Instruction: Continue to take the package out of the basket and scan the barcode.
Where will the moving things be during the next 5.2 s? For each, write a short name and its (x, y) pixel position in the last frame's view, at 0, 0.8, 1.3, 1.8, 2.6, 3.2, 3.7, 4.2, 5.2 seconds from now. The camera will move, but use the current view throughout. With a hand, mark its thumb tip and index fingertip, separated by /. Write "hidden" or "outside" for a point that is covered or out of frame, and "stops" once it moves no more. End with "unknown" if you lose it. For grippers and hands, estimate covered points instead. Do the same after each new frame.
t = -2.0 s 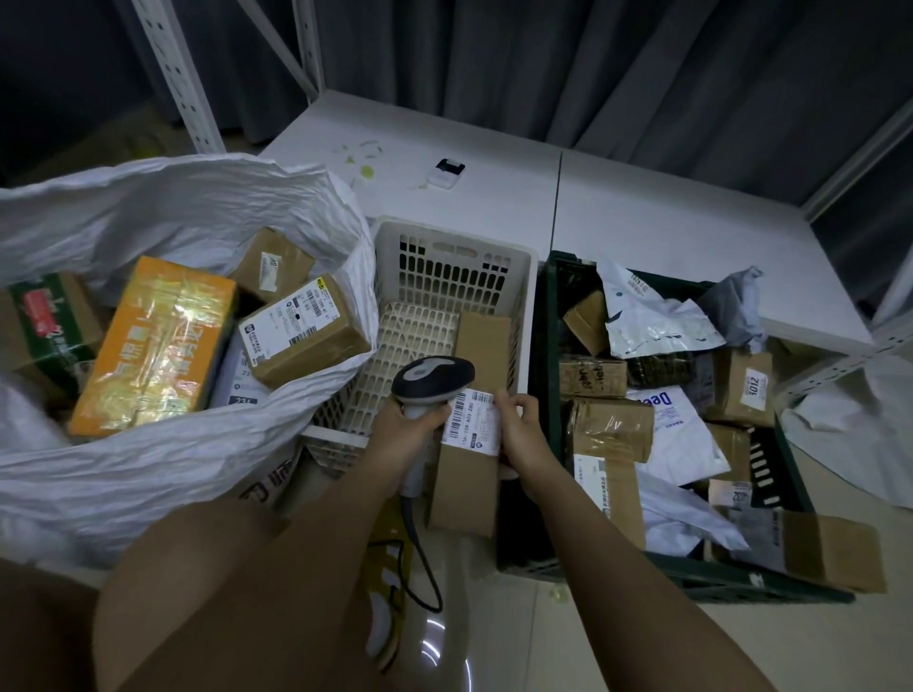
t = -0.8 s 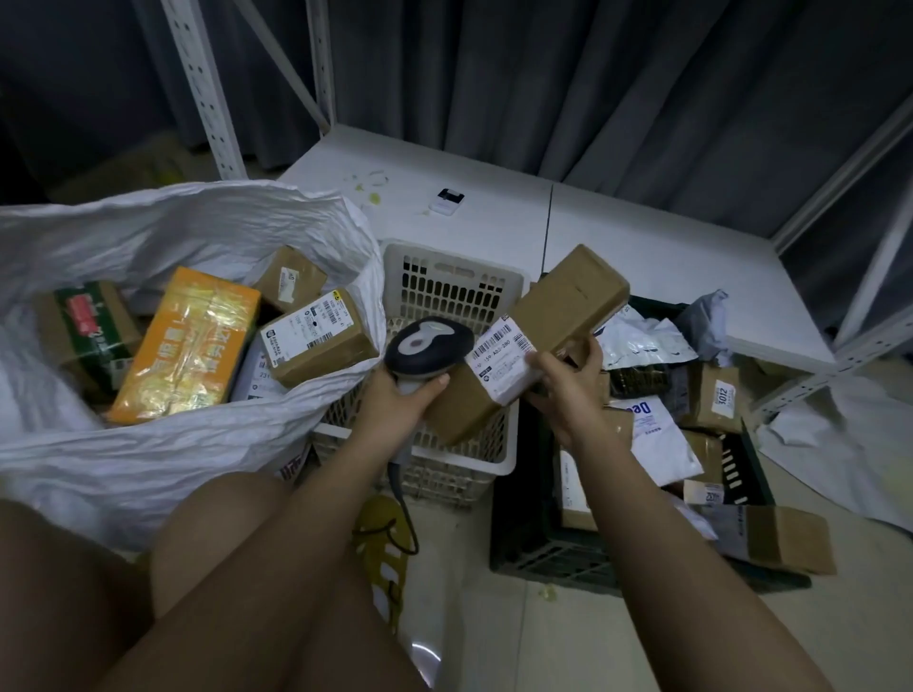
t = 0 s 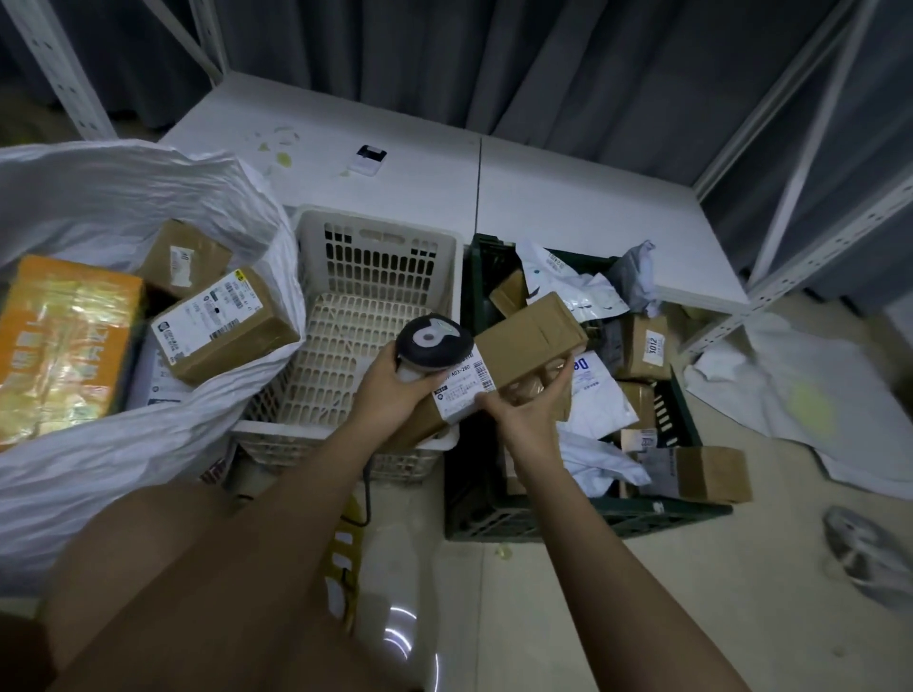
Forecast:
handheld barcode scanner: (431, 351) (413, 345) (356, 341) (361, 344) (346, 326) outside outside outside (438, 345)
long cardboard box: (488, 371) (489, 360) (471, 335) (441, 340) (429, 328) (49, 261) outside outside outside
small narrow cardboard box: (514, 472) (514, 472) (514, 472) (514, 472) (514, 472) hidden hidden hidden (531, 450)
left hand: (453, 371)/(419, 339) (433, 368)/(404, 332) (381, 360)/(345, 325) (379, 370)/(353, 327) (366, 354)/(338, 309) outside outside outside (460, 368)/(434, 324)
right hand: (483, 393)/(568, 357) (543, 320)/(552, 285) (513, 386)/(530, 359) (493, 387)/(503, 355) (484, 372)/(495, 333) (81, 264)/(112, 204) outside outside (500, 449)/(552, 400)

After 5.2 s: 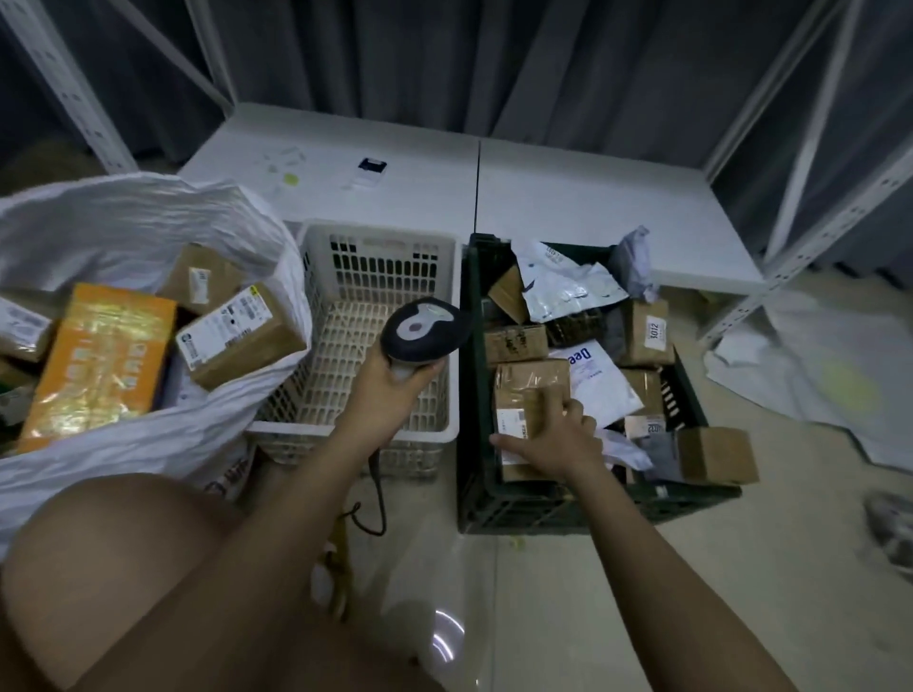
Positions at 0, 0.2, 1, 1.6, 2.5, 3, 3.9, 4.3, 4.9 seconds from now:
handheld barcode scanner: (421, 338) (427, 348) (292, 291) (176, 285) (258, 283) (231, 276) outside (151, 229) (439, 312)
small narrow cardboard box: (521, 435) (520, 429) (371, 310) (288, 306) (355, 260) (337, 256) (161, 271) (48, 277) (48, 277)
left hand: (441, 359)/(418, 319) (442, 371)/(420, 333) (322, 311)/(295, 284) (213, 289)/(202, 282) (275, 301)/(254, 265) (252, 296)/(231, 264) outside (180, 255)/(158, 227) (454, 336)/(432, 302)
right hand: (493, 437)/(547, 388) (494, 431)/(552, 386) (364, 313)/(376, 294) (288, 331)/(305, 308) (346, 280)/(369, 248) (326, 277)/(348, 239) (93, 272)/(118, 232) (320, 293)/(321, 270) (528, 388)/(557, 365)

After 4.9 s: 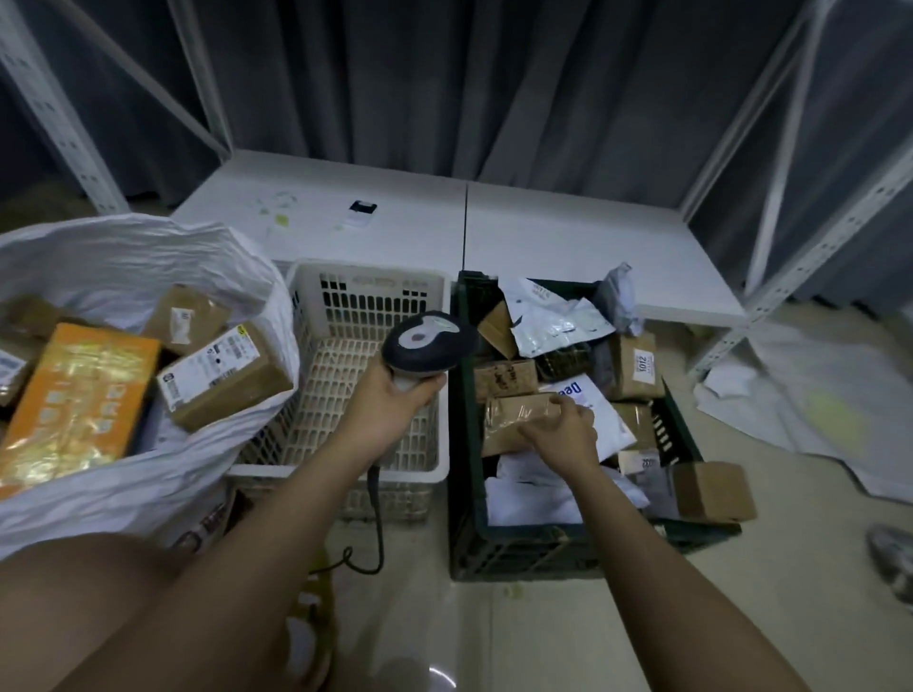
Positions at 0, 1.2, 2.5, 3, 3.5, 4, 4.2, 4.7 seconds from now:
handheld barcode scanner: (427, 348) (332, 380) (265, 376) (290, 395) (276, 386) (39, 285) outside outside
flat taped cardboard box: (519, 422) (400, 408) (376, 390) (367, 382) (360, 378) (230, 306) (143, 278) (112, 293)
left hand: (441, 373)/(419, 338) (353, 399)/(324, 364) (285, 396)/(262, 363) (307, 412)/(294, 389) (293, 406)/(280, 387) (79, 314)/(53, 287) outside outside
right hand: (519, 424)/(548, 400) (406, 393)/(444, 362) (397, 362)/(407, 341) (375, 359)/(392, 337) (365, 353)/(385, 329) (212, 274)/(237, 245) (90, 254)/(114, 220) (70, 307)/(79, 287)

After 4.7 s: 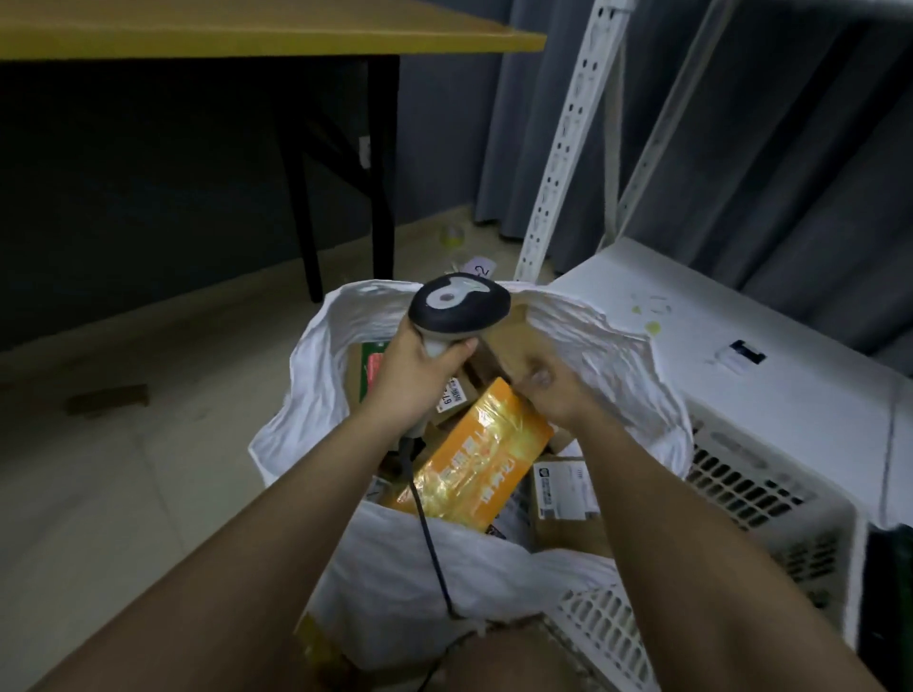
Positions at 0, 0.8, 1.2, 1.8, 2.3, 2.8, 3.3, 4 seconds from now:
handheld barcode scanner: (456, 312) outside outside outside outside (856, 619) (775, 669) (748, 621)
flat taped cardboard box: (514, 347) (485, 341) stops
white patterned mailer bag: outside outside outside outside outside outside outside (744, 677)
left hand: (478, 338)/(450, 306) outside outside outside outside (911, 682)/(833, 596) outside/(771, 653) (780, 672)/(737, 611)
right hand: (518, 372)/(525, 353) outside outside outside outside outside outside (850, 690)/outside

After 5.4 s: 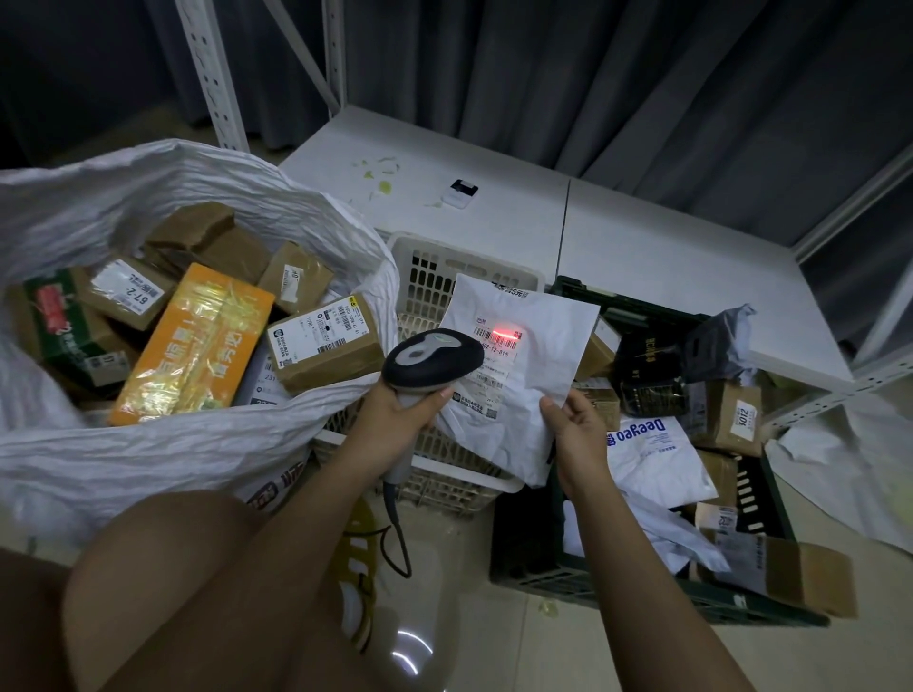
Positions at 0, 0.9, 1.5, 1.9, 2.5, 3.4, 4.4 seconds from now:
handheld barcode scanner: (429, 367) (357, 317) outside (194, 237) (513, 396) (479, 411) (431, 395)
white patterned mailer bag: (509, 371) (471, 317) (194, 243) (226, 280) stops
pale gray mailer bag: (668, 531) (668, 531) hidden hidden (622, 499) (577, 471) (519, 427)
left hand: (447, 393)/(436, 367) (383, 338)/(358, 311) (26, 239)/(2, 209) (224, 263)/(210, 241) (527, 422)/(511, 392) (499, 432)/(481, 409) (451, 422)/(429, 395)
right hand: (540, 401)/(541, 386) (510, 339)/(502, 328) (221, 277)/(211, 270) (353, 319)/(339, 309) (611, 490)/(612, 476) (554, 505)/(547, 502) (555, 389)/(560, 371)

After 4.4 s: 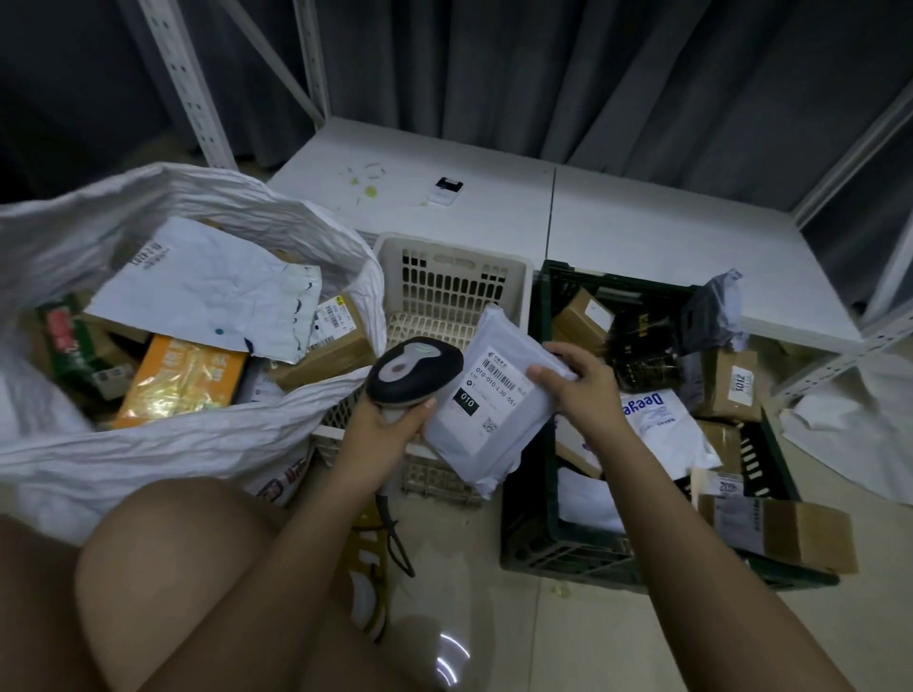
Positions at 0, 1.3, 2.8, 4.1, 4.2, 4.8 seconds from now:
handheld barcode scanner: (412, 378) (426, 397) outside outside outside outside
pale gray mailer bag: (494, 399) (477, 399) outside outside outside outside
left hand: (431, 402)/(411, 379) (440, 420)/(416, 381) outside outside outside outside
right hand: (534, 365)/(539, 347) (508, 341)/(509, 332) (54, 279)/(30, 250) (62, 312)/(49, 278) (54, 348)/(35, 315) (43, 359)/(24, 330)

